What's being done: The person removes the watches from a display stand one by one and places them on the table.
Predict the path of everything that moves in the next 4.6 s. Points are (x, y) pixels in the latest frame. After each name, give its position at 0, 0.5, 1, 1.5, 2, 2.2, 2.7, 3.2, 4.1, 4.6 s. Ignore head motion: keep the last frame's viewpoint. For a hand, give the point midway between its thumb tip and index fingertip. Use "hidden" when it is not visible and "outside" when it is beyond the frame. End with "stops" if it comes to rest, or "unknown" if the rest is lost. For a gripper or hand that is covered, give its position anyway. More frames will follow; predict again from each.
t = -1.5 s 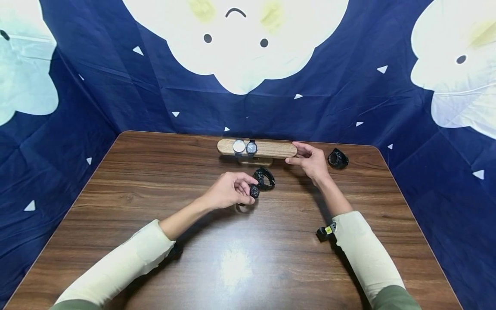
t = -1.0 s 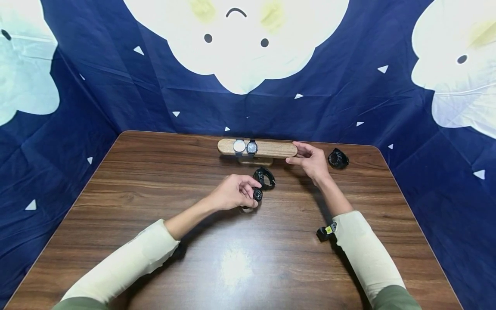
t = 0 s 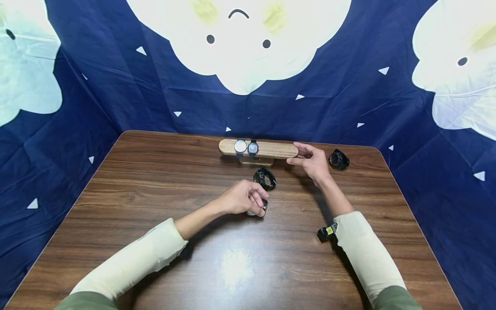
left hand: (259, 208) (259, 206) (255, 189) (241, 163) (233, 153) (232, 150) (232, 148) (234, 148) stops

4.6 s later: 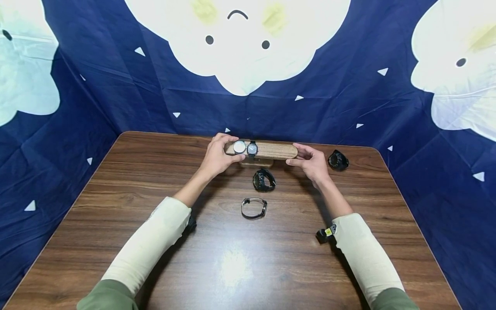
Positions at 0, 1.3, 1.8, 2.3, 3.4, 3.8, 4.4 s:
black watch with large round face: (239, 147) (233, 147) (230, 146) (226, 145) (218, 142) (215, 143) (215, 145)
left hand: (235, 148) (228, 147) (224, 147) (220, 146) (212, 143) stops

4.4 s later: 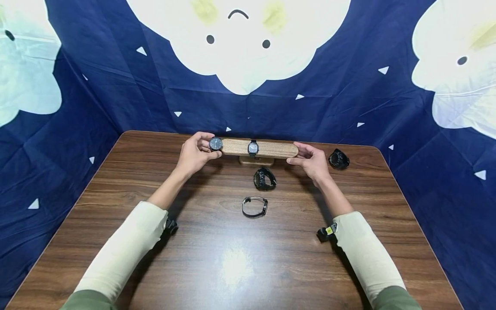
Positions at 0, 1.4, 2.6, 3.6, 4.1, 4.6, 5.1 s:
black watch with large round face: (215, 145) (217, 158) (231, 173) (238, 181) (237, 184) stops
left hand: (210, 145) (211, 159) (226, 175) (234, 182) (234, 182) (235, 180) (237, 177)

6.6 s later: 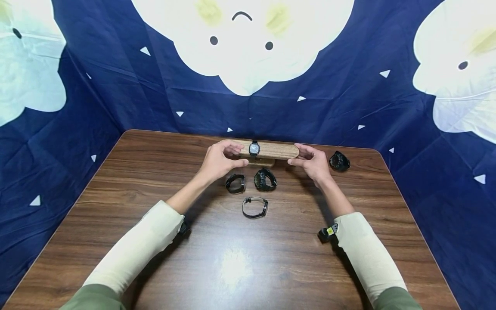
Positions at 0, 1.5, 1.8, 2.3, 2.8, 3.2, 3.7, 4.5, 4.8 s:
left hand: (239, 155) (245, 151) (247, 151) (249, 150) (249, 150) (250, 149) (250, 149) (247, 149) (246, 149)

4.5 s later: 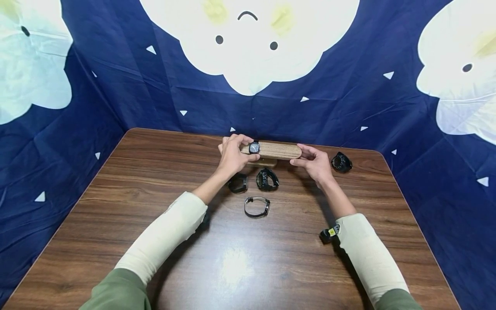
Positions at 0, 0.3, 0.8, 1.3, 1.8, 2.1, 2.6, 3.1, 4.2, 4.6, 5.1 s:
black watch with small squarish face: (254, 148) (253, 148) (252, 148) (252, 148) (251, 147) (249, 147) (246, 147) (242, 146) (230, 143) (226, 143) (223, 142)
left hand: (250, 149) (248, 149) (248, 149) (248, 149) (246, 149) (244, 149) (242, 149) (238, 148) (224, 144) (221, 144) (217, 142)

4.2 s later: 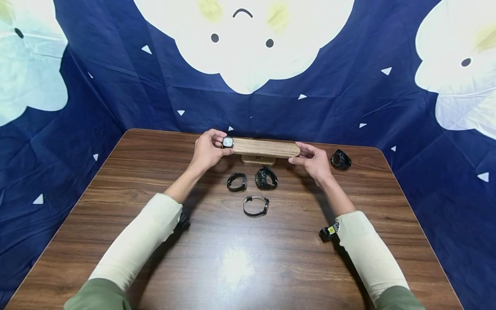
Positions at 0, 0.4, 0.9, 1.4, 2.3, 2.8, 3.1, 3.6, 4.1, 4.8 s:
black watch with small squarish face: (228, 142) (224, 142) (220, 141) (219, 141) (219, 144) (218, 146) (218, 148) (219, 150) (219, 153) (219, 156)
left hand: (222, 143) (218, 143) (214, 142) (214, 141) (213, 145) (213, 147) (213, 150) (214, 152) (214, 153) (213, 157)

